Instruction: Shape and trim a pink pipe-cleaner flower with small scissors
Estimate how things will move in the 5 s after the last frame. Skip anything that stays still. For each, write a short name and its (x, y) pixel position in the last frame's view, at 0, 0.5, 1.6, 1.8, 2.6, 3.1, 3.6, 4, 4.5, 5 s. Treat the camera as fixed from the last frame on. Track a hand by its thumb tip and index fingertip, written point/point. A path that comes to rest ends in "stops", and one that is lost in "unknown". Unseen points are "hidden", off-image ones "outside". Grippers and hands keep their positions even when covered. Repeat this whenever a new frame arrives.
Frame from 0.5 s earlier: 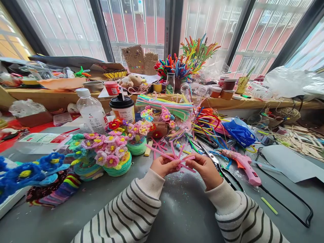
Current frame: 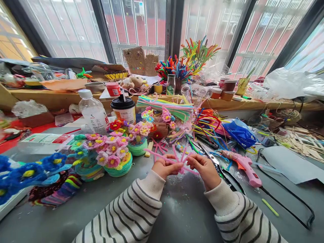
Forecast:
left hand: (184, 164)/(176, 159) (183, 162)/(171, 156) (180, 159)/(168, 155) (179, 159)/(168, 155) (178, 159)/(168, 155) (179, 161)/(169, 155) (179, 161)/(170, 157) (180, 161)/(170, 156) stops
right hand: (188, 158)/(187, 162) (187, 163)/(187, 164) (188, 161)/(189, 154) (187, 162)/(187, 158) (186, 166)/(180, 162) (187, 162)/(183, 160) (187, 162)/(183, 162) (186, 163)/(182, 163) (185, 164)/(180, 160) (184, 165)/(179, 161)

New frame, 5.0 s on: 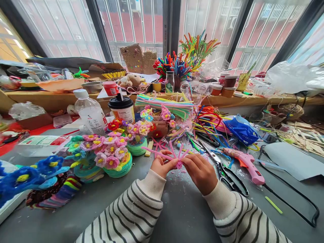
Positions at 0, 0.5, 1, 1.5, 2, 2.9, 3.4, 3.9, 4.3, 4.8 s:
left hand: (180, 160)/(170, 154) (181, 161)/(175, 155) (179, 163)/(182, 158) (178, 163)/(182, 160) (178, 158)/(169, 150) (179, 162)/(174, 157) (182, 162)/(174, 157) (183, 161)/(170, 155) (182, 160)/(170, 153) (181, 159)/(168, 153)
right hand: (185, 164)/(180, 161) (184, 163)/(181, 162) (182, 162)/(182, 166) (183, 163)/(187, 169) (189, 162)/(186, 158) (183, 165)/(181, 166) (185, 162)/(189, 168) (185, 163)/(189, 167) (186, 161)/(187, 166) (185, 162)/(186, 167)

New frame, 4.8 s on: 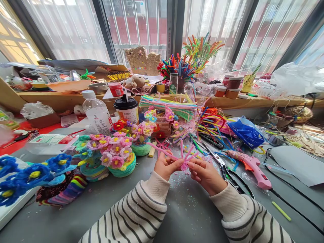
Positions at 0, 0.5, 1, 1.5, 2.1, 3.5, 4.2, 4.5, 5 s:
pink pipe-cleaner flower: (184, 163) (184, 162) (184, 163) (184, 164) (181, 160) (185, 172) (186, 166) (186, 168) (187, 169)
left hand: (185, 160)/(171, 154) (185, 159)/(173, 153) (186, 160)/(175, 153) (186, 161)/(173, 155) (183, 158)/(170, 153) (189, 180)/(180, 165) (190, 167)/(185, 169) (191, 171)/(187, 173) (193, 173)/(186, 175)

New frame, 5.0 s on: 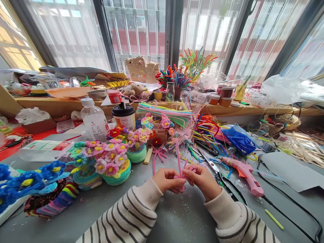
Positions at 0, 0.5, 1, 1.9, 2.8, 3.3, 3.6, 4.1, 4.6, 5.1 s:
pink pipe-cleaner flower: (181, 177) (179, 170) stops
left hand: (186, 181)/(180, 183) (182, 170)/(181, 172) (180, 167)/(179, 171) (178, 166)/(174, 164) (177, 166)/(175, 166) (177, 165)/(174, 167) (177, 165)/(174, 167) (178, 168)/(173, 166) stops
right hand: (183, 171)/(185, 175) (188, 167)/(187, 167) (187, 165)/(186, 168) (184, 167)/(184, 162) (185, 172)/(177, 168) (185, 173)/(178, 170) (185, 173)/(178, 171) (188, 172)/(180, 166) (184, 173)/(179, 170) (185, 174)/(179, 169)

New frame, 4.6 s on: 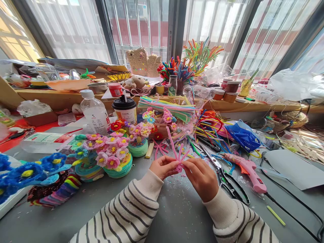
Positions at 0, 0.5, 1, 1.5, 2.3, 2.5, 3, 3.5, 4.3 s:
left hand: (181, 163)/(175, 162) (180, 163)/(175, 162) (181, 166)/(176, 162) (181, 165)/(175, 162) (179, 166)/(180, 164) (180, 165)/(180, 164) (182, 163)/(170, 154) (182, 165)/(170, 156) (181, 165)/(173, 161)
right hand: (186, 168)/(181, 164) (186, 168)/(180, 164) (189, 168)/(184, 163) (187, 167)/(183, 164) (183, 163)/(182, 165) (185, 162)/(182, 171) (187, 167)/(183, 161) (184, 165)/(183, 168) (190, 170)/(182, 167)

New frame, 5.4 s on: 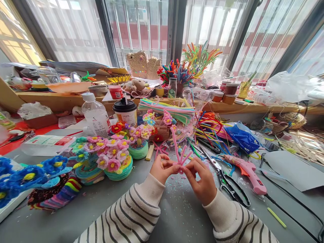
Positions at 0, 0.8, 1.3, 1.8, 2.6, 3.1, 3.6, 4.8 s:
right hand: (185, 169)/(185, 175) (185, 167)/(185, 171) (186, 165)/(188, 169) (187, 165)/(187, 166) (190, 163)/(190, 162) (186, 165)/(185, 165) (186, 168)/(183, 167) (187, 171)/(183, 168)

